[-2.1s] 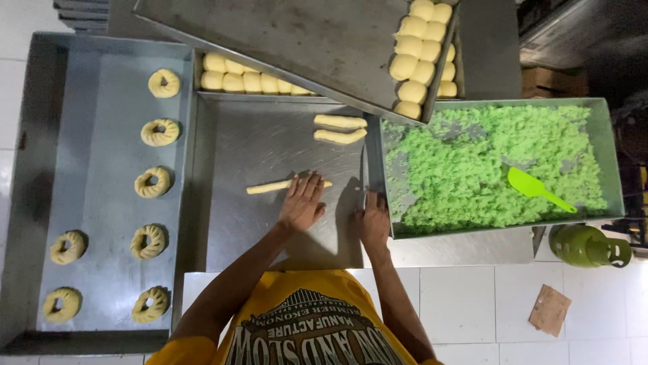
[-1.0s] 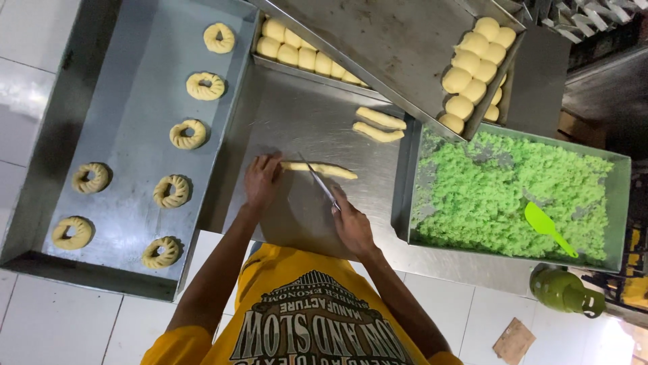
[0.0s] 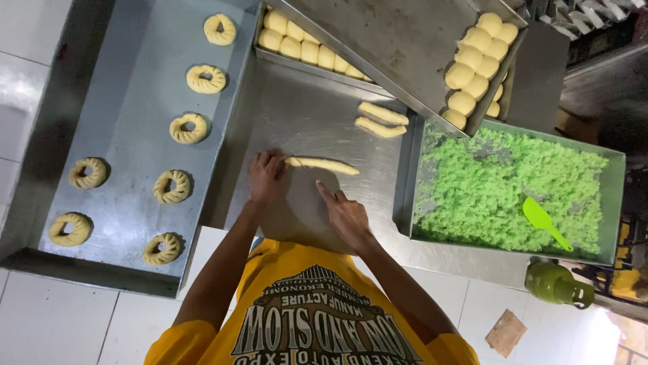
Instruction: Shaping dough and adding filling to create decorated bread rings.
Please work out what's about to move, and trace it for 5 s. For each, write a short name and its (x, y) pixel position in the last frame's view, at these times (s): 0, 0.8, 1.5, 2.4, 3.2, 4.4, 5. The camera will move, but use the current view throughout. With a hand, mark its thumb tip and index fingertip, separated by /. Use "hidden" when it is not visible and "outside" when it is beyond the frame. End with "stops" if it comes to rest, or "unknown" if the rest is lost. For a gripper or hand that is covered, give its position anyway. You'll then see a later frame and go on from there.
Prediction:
kitchen knife with dark handle: (319, 184) (330, 185) (334, 185) (342, 187) (352, 189) (363, 195) (396, 190)
right hand: (337, 209)/(321, 182) (344, 208)/(329, 183) (350, 209)/(336, 182) (358, 208)/(345, 186) (365, 214)/(354, 191) (376, 224)/(367, 197) (382, 220)/(392, 197)

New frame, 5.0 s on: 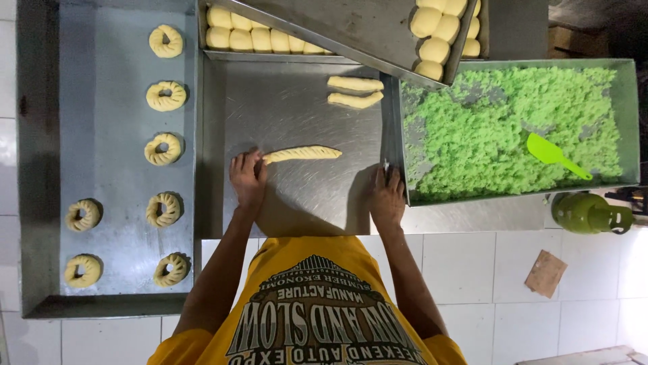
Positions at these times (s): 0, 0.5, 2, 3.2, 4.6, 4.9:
kitchen knife with dark handle: (385, 158) (376, 146) stops
piece of yellow dough: (302, 153) (304, 150) (298, 165) (304, 191) (305, 185) (306, 182)
left hand: (264, 162)/(261, 155) (270, 162)/(266, 157) (263, 186)/(250, 166) (295, 159)/(296, 166) (291, 159)/(291, 167) (295, 162)/(298, 168)
right hand: (378, 192)/(383, 166) (340, 159)/(341, 152) (341, 177)/(346, 165) (304, 164)/(304, 164) (306, 159)/(302, 159) (308, 163)/(304, 155)

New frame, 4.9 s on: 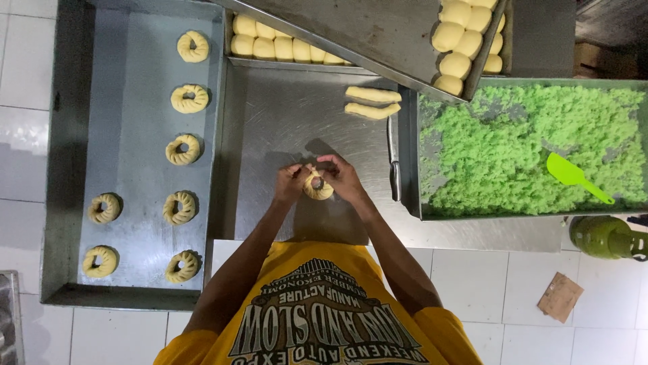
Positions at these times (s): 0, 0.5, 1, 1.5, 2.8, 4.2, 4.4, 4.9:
piece of yellow dough: (319, 188) (320, 188) (320, 190) (256, 167) (110, 148) (82, 142) stops
piece of yellow dough: (373, 112) (373, 112) (373, 112) (373, 112) (373, 112) (346, 105) (346, 105) (303, 135)
left hand: (309, 167)/(312, 173) (311, 169)/(310, 166) (313, 179)/(310, 181) (236, 153)/(243, 156) (86, 149)/(93, 155) (340, 114)/(339, 96) (335, 111)/(334, 100) (286, 137)/(292, 124)
right hand: (323, 169)/(318, 161) (319, 173)/(319, 158) (323, 175)/(316, 163) (256, 145)/(245, 141) (105, 130)/(102, 131) (361, 106)/(360, 97) (360, 103)/(362, 95) (321, 140)/(317, 127)

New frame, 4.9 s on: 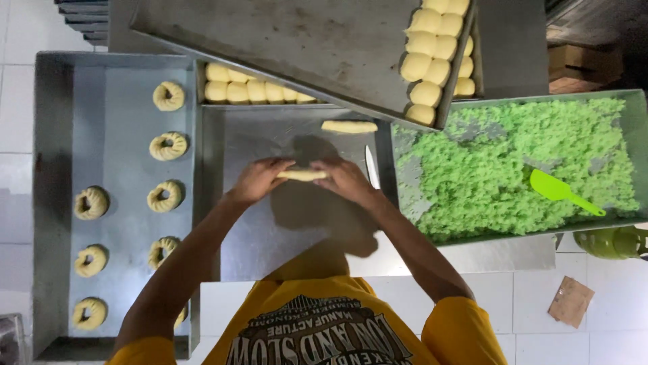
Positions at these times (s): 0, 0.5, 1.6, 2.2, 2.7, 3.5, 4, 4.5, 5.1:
kitchen knife with dark handle: (372, 174) (372, 174) (372, 174) (372, 174) (373, 188) (295, 208) (293, 206) (297, 208) (305, 209)
piece of yellow dough: (302, 175) (297, 192) (299, 192) (299, 185) (302, 190) stops
left hand: (285, 179)/(290, 167) (296, 204)/(284, 176) (274, 196)/(274, 181) (263, 195)/(265, 184) (262, 192)/(261, 182) (264, 194)/(261, 186) (263, 194)/(260, 188) (263, 195)/(260, 189) (270, 202)/(260, 179)
right hand: (319, 179)/(315, 167) (307, 204)/(312, 180) (326, 203)/(327, 188) (338, 196)/(336, 188) (373, 204)/(385, 183) (316, 227)/(297, 206) (313, 226)/(295, 204) (319, 226)/(299, 207) (328, 226)/(308, 206)

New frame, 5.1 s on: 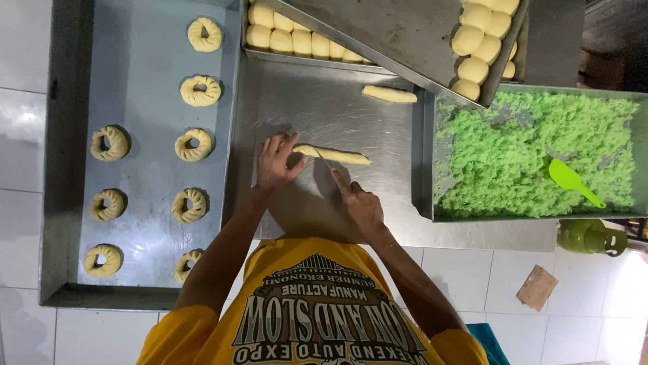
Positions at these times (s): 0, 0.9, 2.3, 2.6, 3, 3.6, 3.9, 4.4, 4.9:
kitchen knife with dark handle: (333, 171) (338, 172) (351, 178) (352, 177) (358, 177) (361, 175) (367, 181) (371, 180) (375, 179)
right hand: (352, 192)/(337, 169) (356, 194)/(340, 170) (368, 202)/(354, 175) (367, 201)/(355, 174) (368, 201)/(361, 174) (367, 196)/(373, 181) (371, 198)/(379, 189) (374, 199)/(381, 189) (381, 197)/(387, 189)

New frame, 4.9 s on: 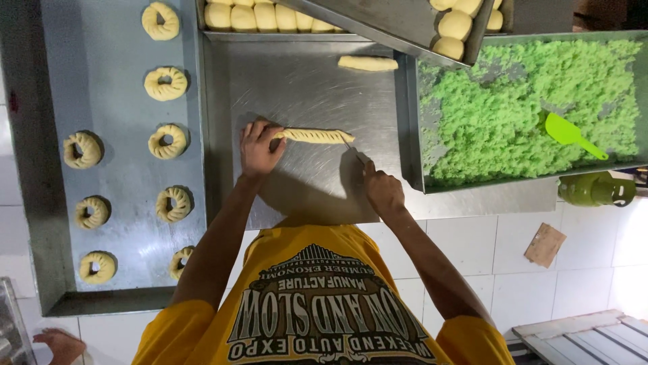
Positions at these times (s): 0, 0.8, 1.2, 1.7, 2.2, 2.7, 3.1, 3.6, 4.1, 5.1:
kitchen knife with dark handle: (361, 157) (369, 169) (395, 133) (385, 125) stops
piece of yellow dough: (315, 136) (315, 137) (314, 135) (311, 136) (297, 148) (297, 145) (297, 146) (296, 153) (300, 149) (303, 165)
left hand: (285, 139)/(280, 129) (285, 139)/(280, 127) (281, 144)/(270, 120) (277, 137)/(273, 133) (252, 151)/(251, 141) (271, 143)/(241, 115) (270, 152)/(239, 124) (252, 154)/(249, 146) (256, 131)/(267, 135) (292, 146)/(291, 154)
right hand: (370, 176)/(376, 166) (382, 179)/(377, 170) (387, 152)/(395, 133) (345, 142)/(349, 138) (339, 143)/(337, 137) (321, 140)/(342, 111) (325, 141)/(343, 113) (340, 149)/(341, 143) (334, 127)/(331, 128) (297, 146)/(294, 134)

